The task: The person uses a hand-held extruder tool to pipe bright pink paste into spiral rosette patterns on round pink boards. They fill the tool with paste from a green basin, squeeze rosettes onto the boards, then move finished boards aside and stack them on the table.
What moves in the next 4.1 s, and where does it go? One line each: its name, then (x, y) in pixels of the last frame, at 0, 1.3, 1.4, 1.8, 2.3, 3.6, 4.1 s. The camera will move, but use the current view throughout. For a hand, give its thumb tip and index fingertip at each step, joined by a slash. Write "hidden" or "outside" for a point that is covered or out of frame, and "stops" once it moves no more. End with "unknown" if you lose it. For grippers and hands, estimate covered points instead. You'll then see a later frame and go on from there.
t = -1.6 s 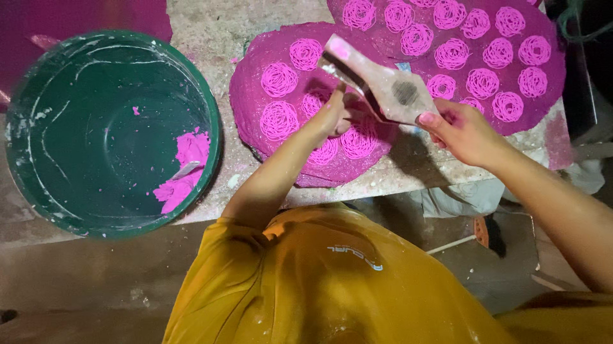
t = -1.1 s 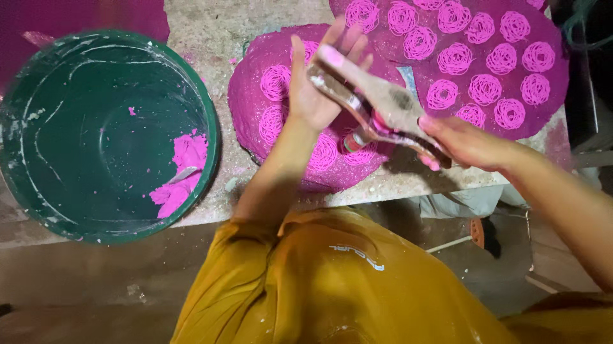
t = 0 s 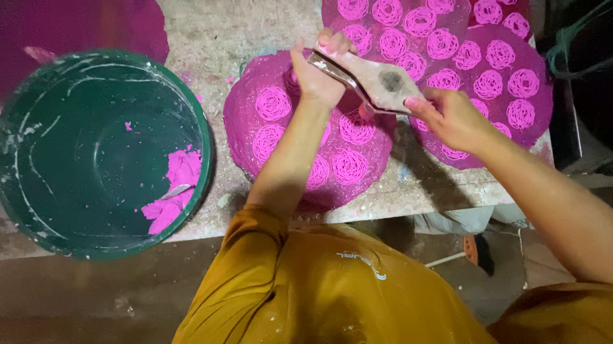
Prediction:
wooden hand-held extruder press: (376, 88) (103, 328) (78, 331) (44, 235) (46, 180) (24, 153) outside
flat wooden stick: (176, 192) (176, 192) (176, 192) (168, 177) (159, 158) (79, 111) (130, 142)
left hand: (302, 40)/(325, 48) (84, 333)/(108, 307) (16, 341)/(55, 314) (6, 259)/(66, 264) (71, 207)/(65, 201) (61, 191)/(66, 180) outside
right hand: (411, 103)/(418, 109) (169, 306)/(190, 260) (150, 313)/(177, 278) (106, 165)/(84, 174) (179, 172)/(179, 162) (118, 128)/(98, 109) (138, 151)/(132, 144)

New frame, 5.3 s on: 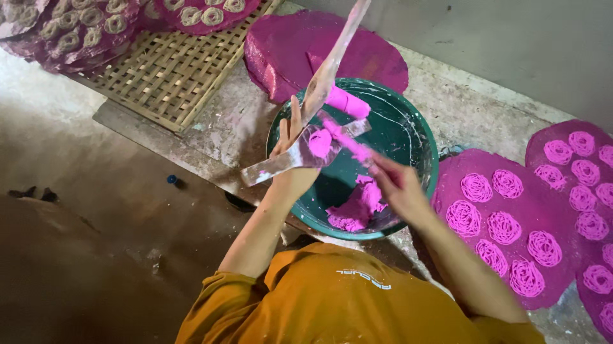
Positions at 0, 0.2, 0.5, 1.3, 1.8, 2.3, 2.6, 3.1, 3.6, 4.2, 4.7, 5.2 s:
wooden hand-held extruder press: (319, 124) (309, 120) (341, 149) (464, 232) (506, 289) (549, 273) outside outside outside (611, 314) (587, 282) (598, 276)
flat wooden stick: (352, 145) (336, 167) (349, 168) (371, 198) (384, 215) stops
round pink sheet with eight rosettes: (503, 227) (503, 227) (503, 227) (503, 227) (503, 227) (503, 227) (496, 234) (485, 231) (475, 228) (505, 230) stops
left hand: (324, 144)/(310, 115) (315, 138)/(286, 99) (327, 160)/(320, 119) (409, 257)/(424, 223) (492, 295)/(490, 269) (502, 275)/(508, 233) (439, 263)/(414, 228) (411, 238)/(408, 224) (417, 222)/(417, 204) (577, 206)/outside (540, 191)/(551, 204) (546, 188)/(558, 201)
right hand: (370, 177)/(365, 158) (365, 186)/(359, 168) (368, 181)/(365, 171) (560, 230)/(523, 167) (555, 331)/(596, 321) outside/(544, 302) outside outside outside outside/(582, 341) (611, 314)/(590, 339) outside/(608, 336)

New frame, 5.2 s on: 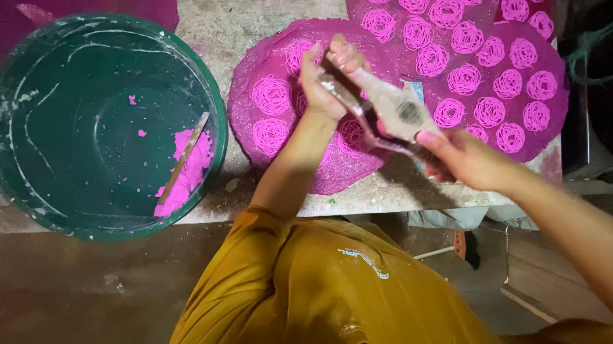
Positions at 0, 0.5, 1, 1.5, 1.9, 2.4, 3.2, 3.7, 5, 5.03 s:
wooden hand-held extruder press: (393, 115) (390, 98) (458, 132) (394, 207) (386, 197) (386, 197) (386, 197) (386, 197) (385, 88) (373, 84)
round pink sheet with eight rosettes: (314, 106) (314, 106) (314, 106) (314, 107) (313, 107) (309, 108) (430, 120) (524, 166) hidden hidden
left hand: (314, 39)/(330, 50) (335, 70)/(359, 95) (283, 159)/(290, 146) (248, 156)/(242, 137) (249, 145)/(244, 133) (248, 135)/(238, 127) (352, 96)/(356, 87) (482, 108)/(476, 98) outside outside
right hand: (423, 135)/(425, 162) (420, 124)/(419, 143) (454, 177)/(443, 160) (410, 233)/(424, 203) (410, 145)/(417, 122) (384, 79)/(395, 74) (527, 95)/(538, 91) (607, 178)/outside (356, 90)/(365, 60) (346, 86)/(355, 57)

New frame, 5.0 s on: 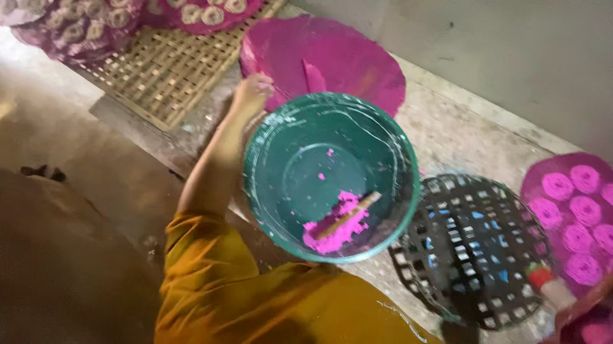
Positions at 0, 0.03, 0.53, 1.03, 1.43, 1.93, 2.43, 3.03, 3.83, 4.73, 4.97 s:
wooden hand-held extruder press: (579, 311) (570, 300) (552, 316) outside outside outside outside outside outside (492, 290) (508, 293)
round pink mesh sheet: (324, 65) (324, 65) (327, 67) (555, 79) (503, 216) (497, 272) (486, 266) (464, 248) (488, 265) stops
left hand: (276, 82)/(280, 73) (275, 81)/(281, 73) (330, 82)/(336, 77) (525, 75)/(537, 64) (502, 292)/(525, 294) (542, 339)/(547, 328) (453, 205)/(472, 186) (462, 187)/(479, 175) (498, 238)/(550, 257) (432, 199)/(447, 220) (441, 203)/(458, 226)
right hand: (530, 283)/(549, 263) (524, 275)/(542, 257) (521, 330)/(539, 314) outside outside outside outside outside outside (521, 317)/(514, 336) (538, 319)/(531, 336)

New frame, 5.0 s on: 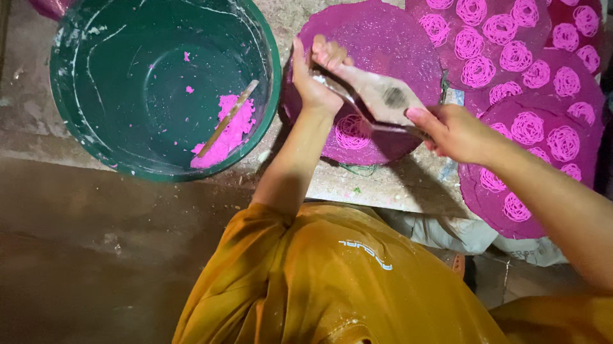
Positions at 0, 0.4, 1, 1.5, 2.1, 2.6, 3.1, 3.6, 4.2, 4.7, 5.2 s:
wooden hand-held extruder press: (378, 100) (378, 89) (419, 81) (375, 110) (348, 116) (351, 106) (355, 95) (364, 89) (429, 60) (326, 71) (231, 77)
left hand: (291, 36)/(314, 54) (325, 73)/(337, 80) (306, 127)/(288, 121) (327, 136)/(299, 101) (278, 68)/(289, 84) (281, 62)/(291, 80) (277, 72)/(312, 51) (319, 24)/(324, 43) (356, 114)/(339, 64) (297, 143)/(296, 127) (168, 144)/(135, 96)
right hand: (410, 113)/(416, 134) (407, 106)/(409, 124) (457, 101)/(431, 130) (414, 119)/(411, 154) (377, 124)/(393, 144) (382, 113)/(396, 128) (390, 103)/(390, 120) (391, 100)/(402, 126) (456, 77)/(413, 115) (362, 101)/(339, 155) (298, 100)/(262, 147)

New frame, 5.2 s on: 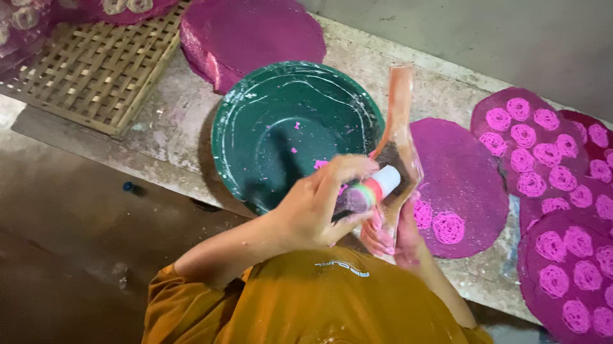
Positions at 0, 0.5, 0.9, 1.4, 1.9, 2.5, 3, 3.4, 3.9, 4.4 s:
wooden hand-held extruder press: (395, 172) (311, 236) (307, 204) (326, 168) (320, 177) (261, 154) (241, 161) (246, 161) (234, 163) (236, 161)
pink paste rosette: (448, 227) (448, 227) (448, 227) (448, 227) (448, 227) (448, 227) (448, 227) (448, 227) (447, 237) (445, 246)
pink paste rosette: (421, 214) (421, 214) (421, 214) (421, 214) (421, 214) (421, 214) (421, 214) (411, 235) (429, 206) (442, 244)
left hand: (361, 215)/(366, 180) (314, 232)/(327, 222) (279, 176)/(291, 169) (297, 205)/(310, 199) (292, 210)/(305, 197) (260, 193)/(263, 184) (252, 189)/(250, 184) (256, 194)/(255, 193) (249, 196)/(248, 192) (251, 196)/(248, 187)
right hand: (419, 193)/(379, 224) (351, 259)/(360, 218) (368, 247)/(385, 228) (388, 142)/(380, 131) (359, 203)/(352, 212) (413, 105)/(413, 101) (404, 149)/(401, 132) (405, 243)/(408, 224) (423, 210)/(429, 202) (444, 254)/(450, 246)

